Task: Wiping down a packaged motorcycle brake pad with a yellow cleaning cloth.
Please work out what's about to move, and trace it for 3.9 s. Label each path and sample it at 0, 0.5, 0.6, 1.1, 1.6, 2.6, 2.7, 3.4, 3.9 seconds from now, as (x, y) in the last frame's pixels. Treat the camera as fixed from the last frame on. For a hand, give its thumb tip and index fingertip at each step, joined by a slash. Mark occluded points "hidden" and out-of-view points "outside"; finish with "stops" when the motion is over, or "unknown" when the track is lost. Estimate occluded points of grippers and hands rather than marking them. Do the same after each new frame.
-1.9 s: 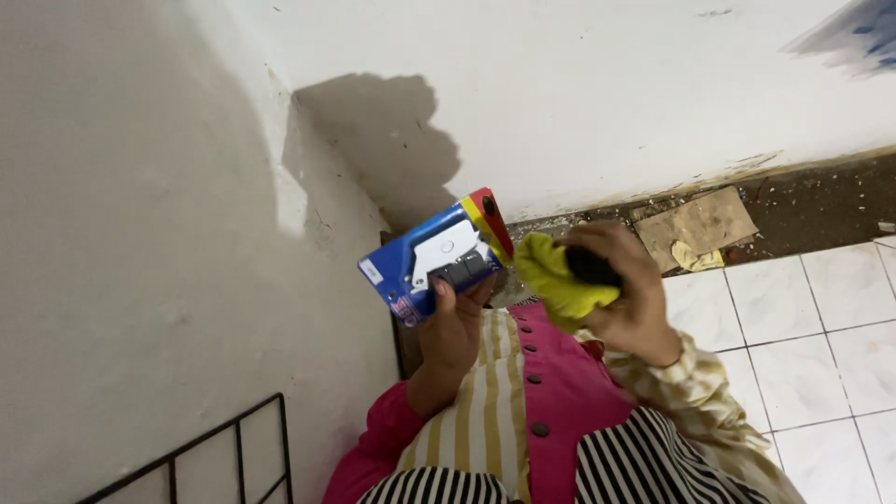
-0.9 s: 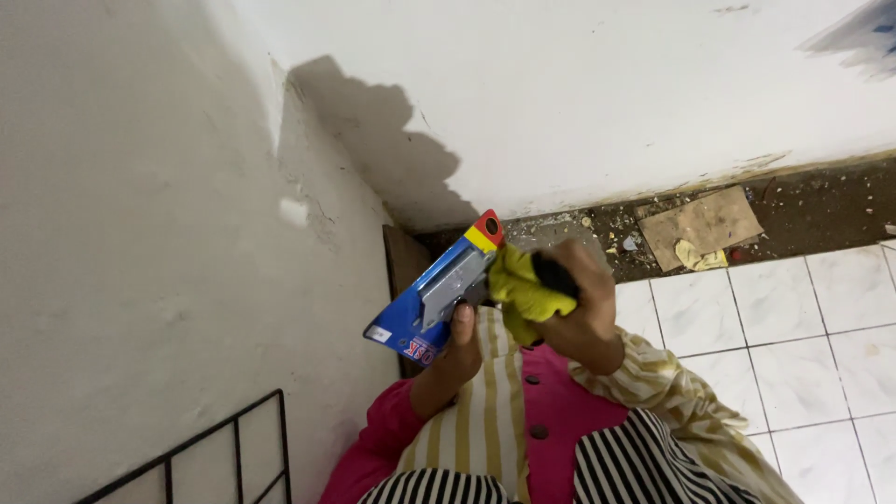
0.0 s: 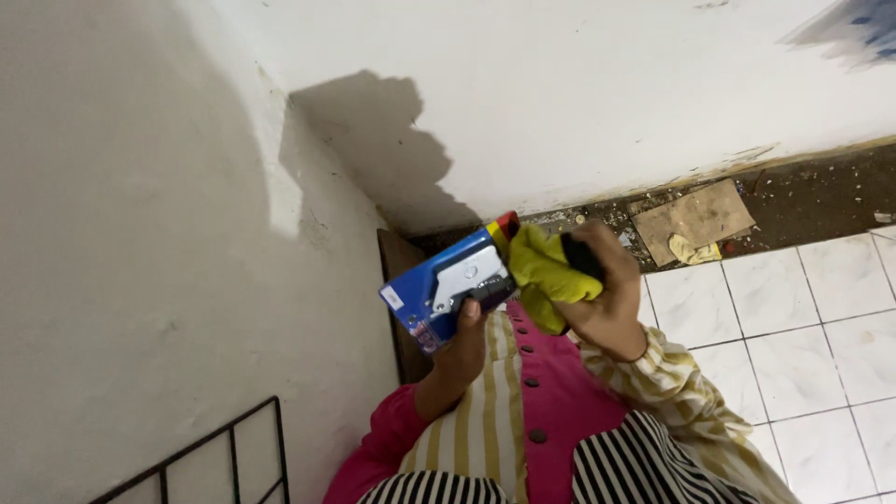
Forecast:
yellow and black cleaning cloth: (553, 272) (550, 282) (542, 295) (557, 265) (547, 266) (549, 278) (557, 270) (544, 272) (540, 300)
left hand: (475, 300)/(467, 275) (477, 297)/(466, 275) (472, 301)/(460, 282) (488, 308)/(474, 281) (484, 301)/(467, 277) (482, 301)/(456, 272) (488, 300)/(466, 269) (471, 295)/(466, 281) (476, 294)/(455, 295)
right hand: (533, 284)/(553, 248) (538, 295)/(546, 257) (535, 308)/(536, 269) (536, 285)/(552, 243) (540, 274)/(544, 239) (543, 282)/(538, 254) (550, 278)/(544, 248) (539, 281)/(531, 252) (552, 302)/(530, 275)

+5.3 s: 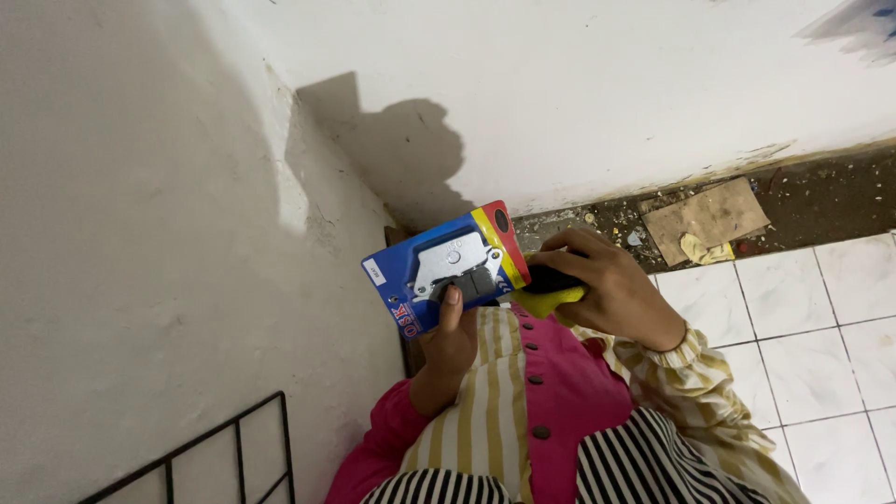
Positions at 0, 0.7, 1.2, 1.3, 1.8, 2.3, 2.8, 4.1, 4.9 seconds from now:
brake pad in blue blister pack: (447, 267) (445, 268) (444, 268) (445, 267) (448, 268) (472, 277) (480, 282) (481, 283) (456, 279)
yellow and black cleaning cloth: (549, 288) (547, 287) (549, 288) (549, 287) (583, 251) (546, 274) (553, 267) (558, 268) (546, 277)
left hand: (472, 297)/(456, 290) (467, 294)/(456, 289) (466, 293)/(456, 289) (466, 294)/(456, 289) (466, 299)/(438, 277) (493, 308)/(490, 286) (518, 298)/(514, 280) (513, 295)/(513, 276) (468, 299)/(451, 278)
right hand: (562, 297)/(531, 262) (560, 296)/(527, 261) (560, 296)/(528, 262) (560, 296)/(528, 261) (565, 261)/(573, 222) (536, 282)/(534, 250) (541, 269)/(544, 237) (538, 272)/(549, 240) (530, 280)/(542, 246)

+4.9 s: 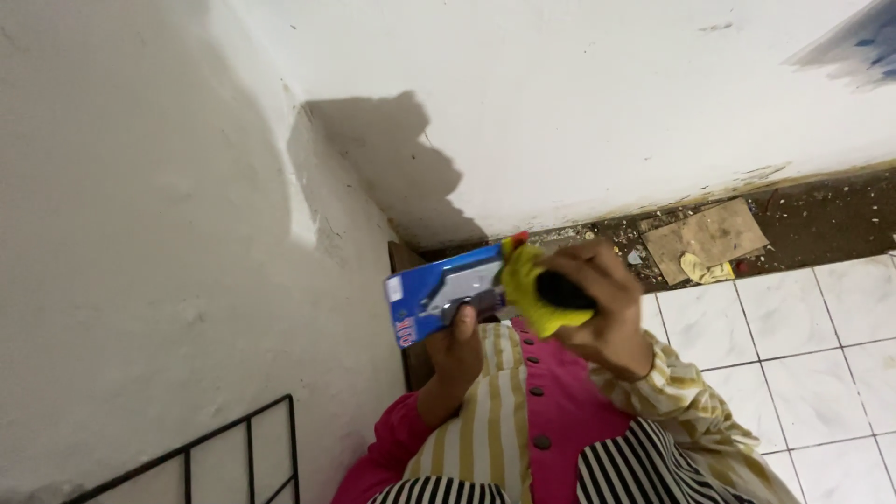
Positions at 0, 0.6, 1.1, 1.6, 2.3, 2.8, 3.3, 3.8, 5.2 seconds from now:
brake pad in blue blister pack: (459, 291) (466, 293) (491, 300) (498, 306) (498, 303) (449, 297) (476, 301) (486, 300) (504, 302)
yellow and black cleaning cloth: (547, 290) (559, 280) (554, 294) (564, 303) (571, 310) (581, 291) (572, 318) (548, 322) (529, 311)
left hand: (471, 310)/(455, 290) (483, 313)/(456, 287) (509, 316)/(499, 311) (513, 324)/(505, 318) (509, 313)/(501, 313) (448, 316)/(467, 252) (443, 330)/(494, 258) (431, 322)/(504, 266) (485, 303)/(506, 273)
right hand: (532, 292)/(543, 259) (542, 283)/(547, 253) (546, 319)/(541, 269) (556, 304)/(550, 279) (563, 323)/(551, 295) (593, 310)/(572, 266) (568, 326)/(555, 293) (541, 327)/(535, 297) (518, 313)/(517, 284)

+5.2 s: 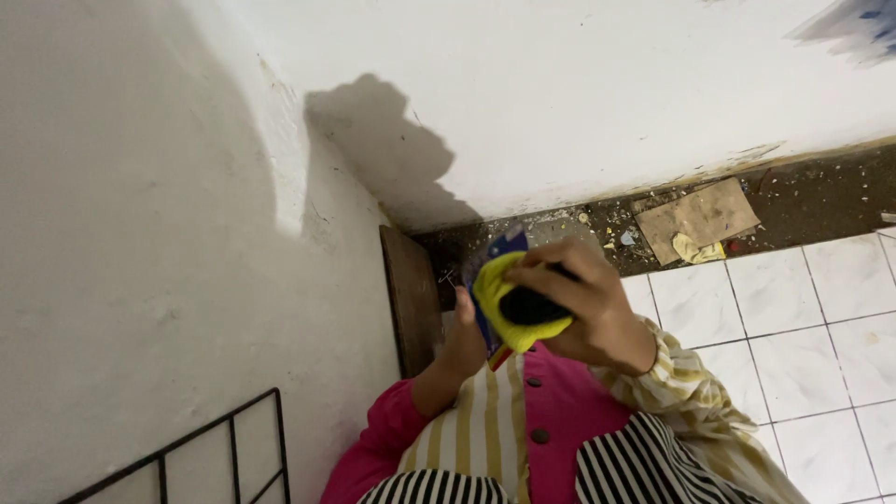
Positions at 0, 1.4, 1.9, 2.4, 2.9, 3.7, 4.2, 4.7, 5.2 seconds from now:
brake pad in blue blister pack: (497, 291) (482, 278) (474, 279) (468, 271) (464, 269) (469, 264) (468, 268) (465, 264) (449, 266)
yellow and black cleaning cloth: (522, 301) (516, 340) (513, 354) (507, 330) (518, 313) (516, 321) (507, 304) (501, 299) (495, 315)
left hand: (478, 293)/(499, 262) (440, 282)/(500, 263) (446, 278)/(503, 250) (434, 277)/(484, 248) (454, 258)/(485, 240) (491, 294)/(473, 261) (443, 277)/(470, 251) (435, 271)/(463, 244) (430, 275)/(460, 249)
right hand: (511, 303)/(510, 273) (515, 342)/(499, 312) (510, 348)/(490, 331) (511, 336)/(493, 302) (511, 318)/(508, 274) (502, 324)/(502, 289) (494, 309)/(503, 273) (488, 303)/(496, 272) (475, 320)/(486, 288)

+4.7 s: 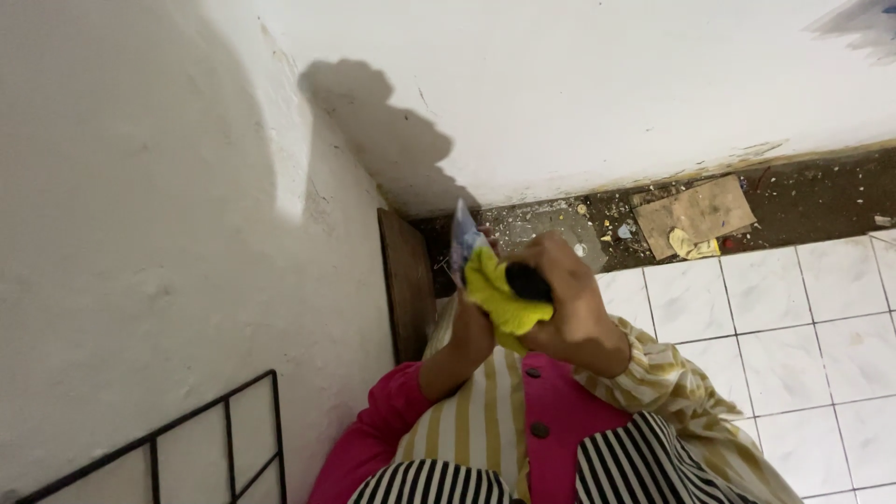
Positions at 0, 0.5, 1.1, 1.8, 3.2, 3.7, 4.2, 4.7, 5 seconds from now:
brake pad in blue blister pack: (469, 253) (454, 255) (436, 253) (446, 262) (450, 262) (474, 267) (471, 264) (478, 262) (483, 265)
yellow and black cleaning cloth: (507, 291) (501, 308) (515, 301) (514, 297) (542, 269) (539, 267) (516, 303) (508, 325) (525, 309)
left hand: (438, 259)/(467, 233) (433, 263)/(465, 238) (391, 251)/(453, 211) (388, 320)/(447, 219) (390, 314)/(454, 218) (432, 318)/(495, 227) (425, 313)/(493, 225) (431, 314)/(487, 238) (452, 319)/(493, 231)
right hand: (493, 295)/(503, 263) (480, 311)/(492, 279) (523, 323)/(511, 274) (510, 321)/(491, 277) (541, 290)/(533, 248) (519, 287)/(527, 247) (498, 307)/(505, 274) (493, 329)/(498, 293) (510, 301)/(516, 271)

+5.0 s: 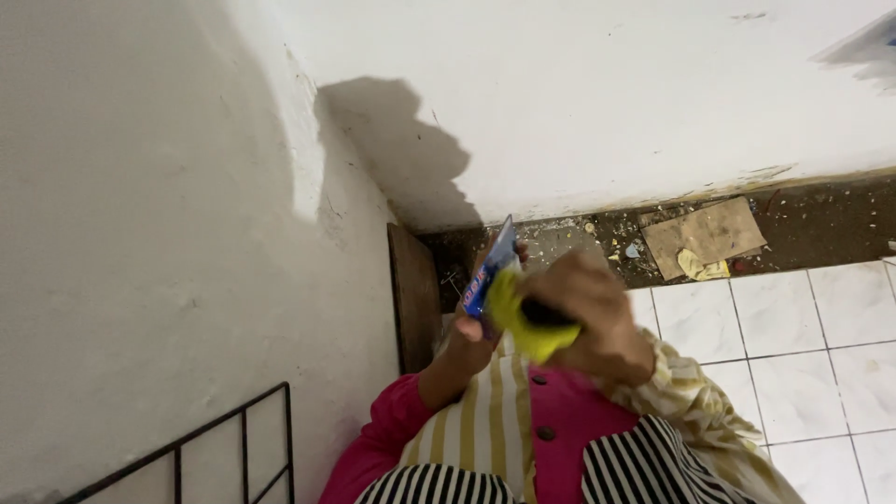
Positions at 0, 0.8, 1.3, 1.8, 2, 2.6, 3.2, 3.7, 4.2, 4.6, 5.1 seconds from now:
brake pad in blue blister pack: (491, 273) (482, 274) (474, 273) (472, 278) (467, 275) (505, 297) (501, 273) (494, 287) (496, 302) (507, 300) (503, 297)
yellow and black cleaning cloth: (532, 316) (525, 316) (523, 326) (539, 310) (548, 283) (560, 284) (517, 337) (534, 308) (542, 301) (554, 296) (599, 280)
left hand: (460, 326)/(502, 240) (423, 325)/(503, 238) (419, 333)/(485, 236) (404, 342)/(473, 239) (410, 335)/(488, 239) (464, 340)/(513, 252) (467, 329)/(512, 239) (477, 323)/(498, 231) (483, 318)/(510, 241) (493, 325)/(532, 263) (501, 321)/(492, 287)
right hand: (517, 309)/(524, 279) (508, 310)/(513, 280) (511, 329)/(509, 294) (517, 330)/(517, 292) (532, 291)/(538, 263) (537, 292)/(547, 257) (504, 335)/(503, 312) (509, 317)/(503, 301) (522, 313)/(520, 283) (537, 303)/(535, 271) (580, 279)/(581, 252)

